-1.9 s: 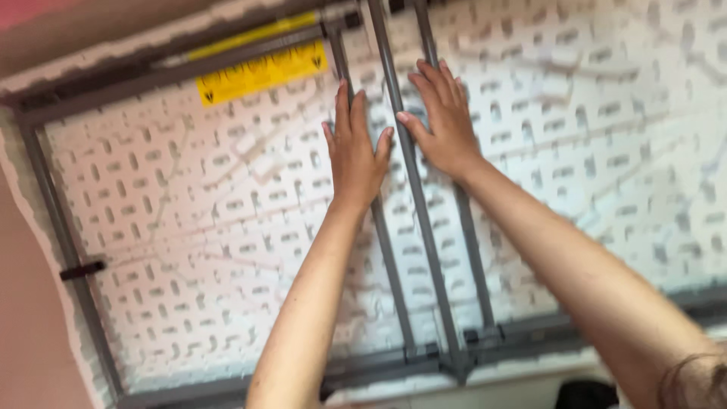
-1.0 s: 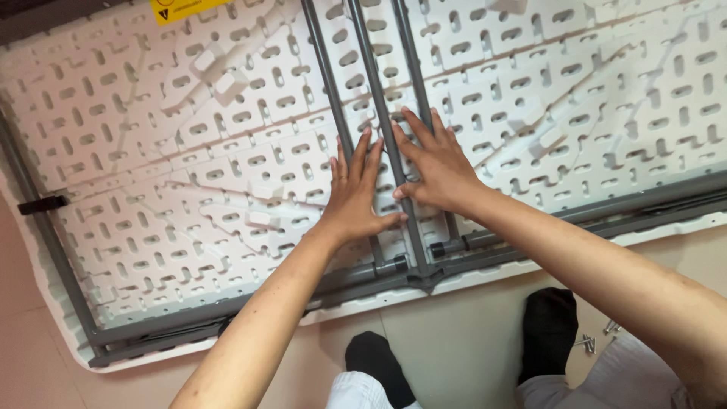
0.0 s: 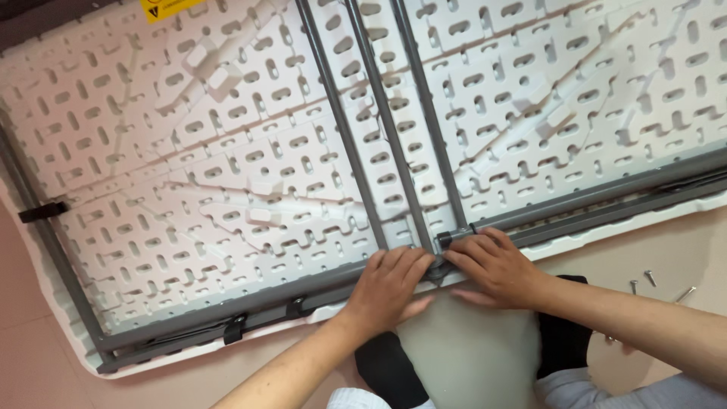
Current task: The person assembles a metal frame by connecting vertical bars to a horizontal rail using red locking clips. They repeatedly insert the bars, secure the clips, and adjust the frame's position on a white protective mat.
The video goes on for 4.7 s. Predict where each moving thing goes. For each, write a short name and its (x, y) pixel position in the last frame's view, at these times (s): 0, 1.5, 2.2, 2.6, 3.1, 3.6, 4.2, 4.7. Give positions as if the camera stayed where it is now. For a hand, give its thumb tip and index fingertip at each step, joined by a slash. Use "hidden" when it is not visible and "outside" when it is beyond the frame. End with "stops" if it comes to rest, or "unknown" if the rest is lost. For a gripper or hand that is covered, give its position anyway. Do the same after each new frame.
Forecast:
gray metal folding leg frame: (423, 91) (423, 91) (423, 91) (423, 91) (413, 64) (415, 71) (412, 75) (487, 2)
left hand: (426, 295)/(426, 253) (441, 288)/(431, 261) (437, 273)/(426, 231) (414, 176)/(409, 135) (410, 141)/(381, 92) (414, 138)/(412, 89) (420, 94)/(402, 82) (376, 108)/(367, 63)
right hand: (455, 288)/(449, 251) (451, 283)/(450, 263) (464, 202)/(465, 185) (440, 196)/(459, 180) (449, 196)/(459, 183) (534, 204)/(522, 187) (449, 222)/(455, 204) (516, 232)/(516, 207)

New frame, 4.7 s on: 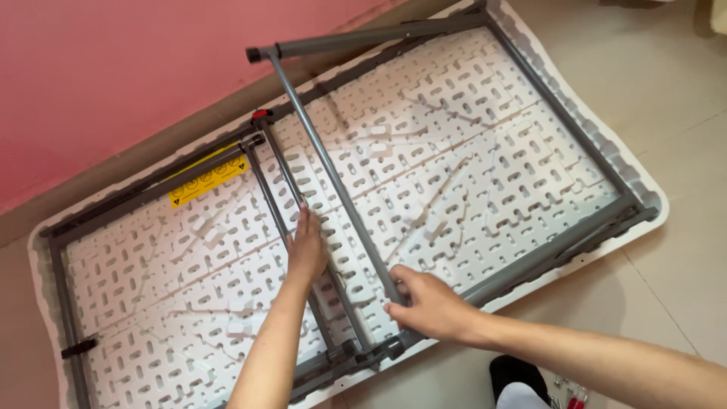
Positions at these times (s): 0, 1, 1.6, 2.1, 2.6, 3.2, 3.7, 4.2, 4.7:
gray metal folding leg frame: (336, 182) hidden hidden outside stops
left hand: (321, 236)/(311, 209) (318, 235)/(305, 201) (312, 229)/(302, 203) (316, 234)/(305, 204) (540, 243)/(542, 231) (589, 234)/(591, 254) (586, 235)/(586, 255) (538, 223)/(546, 211) (401, 138)/(384, 115)

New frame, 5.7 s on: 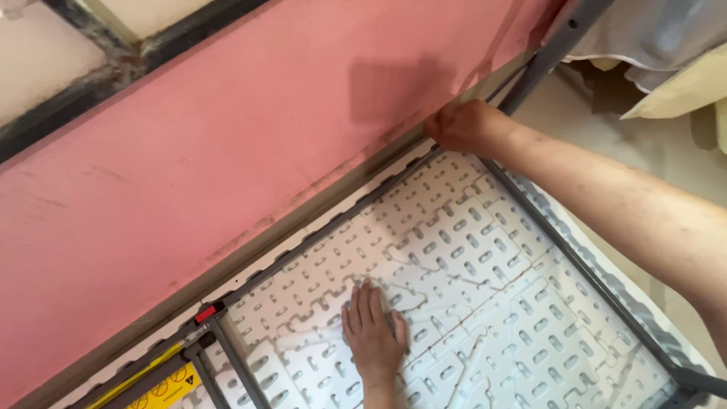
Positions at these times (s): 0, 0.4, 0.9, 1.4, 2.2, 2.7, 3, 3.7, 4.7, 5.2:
left hand: (394, 313)/(375, 289) (392, 312)/(373, 289) (388, 314)/(370, 288) (254, 371)/(217, 369) (246, 362)/(194, 374) (256, 364)/(214, 358) (237, 335)/(199, 327) (235, 327)/(207, 312) (236, 301)/(209, 297) (226, 299)/(208, 292)
right hand: (458, 133)/(445, 120) (454, 166)/(419, 140) (390, 273)/(388, 242) (399, 270)/(390, 241) (280, 331)/(276, 293) (287, 330)/(281, 292) stops

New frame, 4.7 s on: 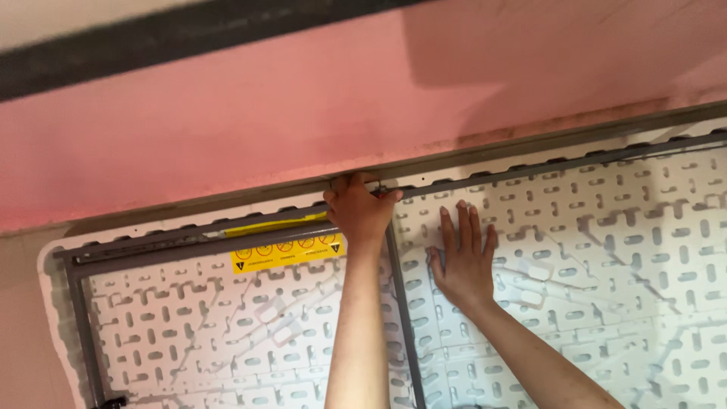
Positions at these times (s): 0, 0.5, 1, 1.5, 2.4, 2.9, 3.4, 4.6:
left hand: (400, 197)/(371, 180) (394, 191)/(378, 176) (396, 217)/(378, 197) (392, 218)/(380, 195) (378, 212)/(370, 214) (379, 216)/(374, 210) (378, 214)/(359, 204) (378, 217)/(365, 204)

